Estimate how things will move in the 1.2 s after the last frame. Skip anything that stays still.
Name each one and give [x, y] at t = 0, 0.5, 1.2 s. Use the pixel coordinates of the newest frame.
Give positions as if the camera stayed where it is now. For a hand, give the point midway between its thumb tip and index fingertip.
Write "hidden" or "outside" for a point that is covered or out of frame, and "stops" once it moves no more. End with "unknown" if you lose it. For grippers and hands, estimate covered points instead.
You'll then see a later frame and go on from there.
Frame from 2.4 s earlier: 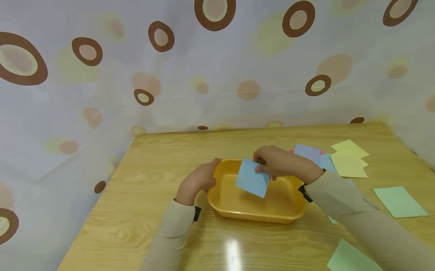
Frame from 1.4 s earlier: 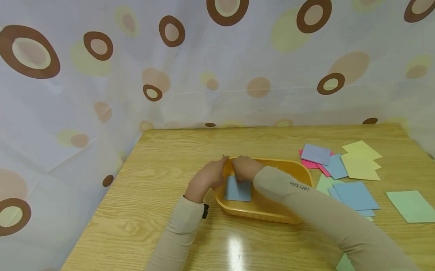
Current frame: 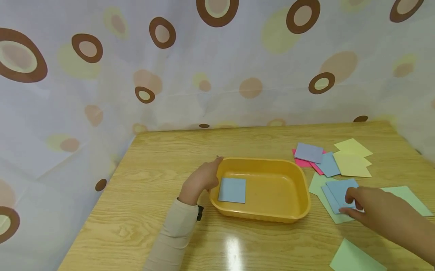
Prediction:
light green sticky note pad: [354, 259] [347, 255] [342, 248]
right hand: [344, 208] [345, 244] [334, 237]

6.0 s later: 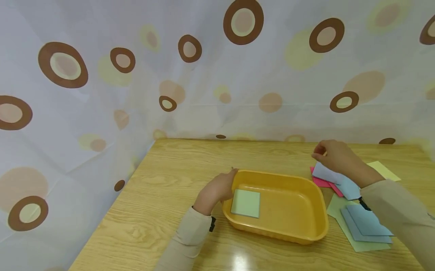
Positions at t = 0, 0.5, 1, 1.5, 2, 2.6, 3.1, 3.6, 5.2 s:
lavender sticky note pad: [328, 173] [328, 170] [328, 168] [308, 142] [256, 190] [244, 197] [245, 201] stops

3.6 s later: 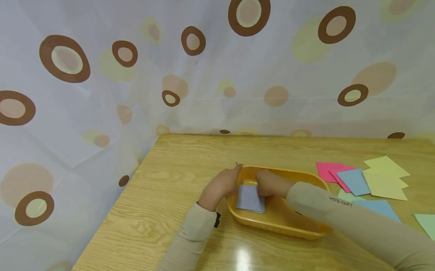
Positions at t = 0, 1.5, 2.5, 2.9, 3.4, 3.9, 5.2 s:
blue sticky note pad: [381, 209] hidden [376, 189] [310, 169] [253, 192] [250, 195] [245, 197]

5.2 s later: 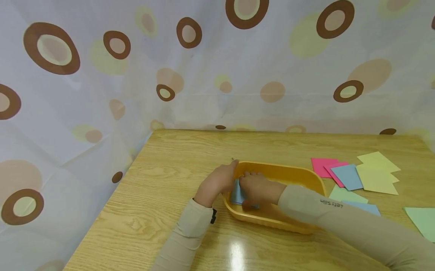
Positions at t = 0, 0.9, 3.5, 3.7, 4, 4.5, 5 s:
light green sticky note pad: [422, 222] [422, 222] hidden [381, 175] [328, 165] [262, 184] [246, 190]
right hand: [247, 194] [260, 186] unknown

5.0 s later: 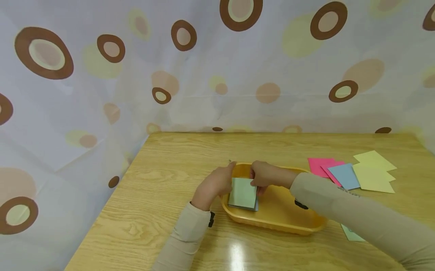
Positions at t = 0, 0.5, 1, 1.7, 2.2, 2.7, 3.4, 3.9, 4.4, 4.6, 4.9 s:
bright pink sticky note pad: [329, 169] [329, 169] [329, 169] [329, 169] [329, 169] [333, 170] [337, 170] [321, 153] [264, 177] [249, 188] [243, 193]
right hand: [255, 181] [257, 181] [255, 179] [287, 151] [331, 166] [334, 171] [332, 158] [313, 142] [266, 164] [254, 176] [249, 181]

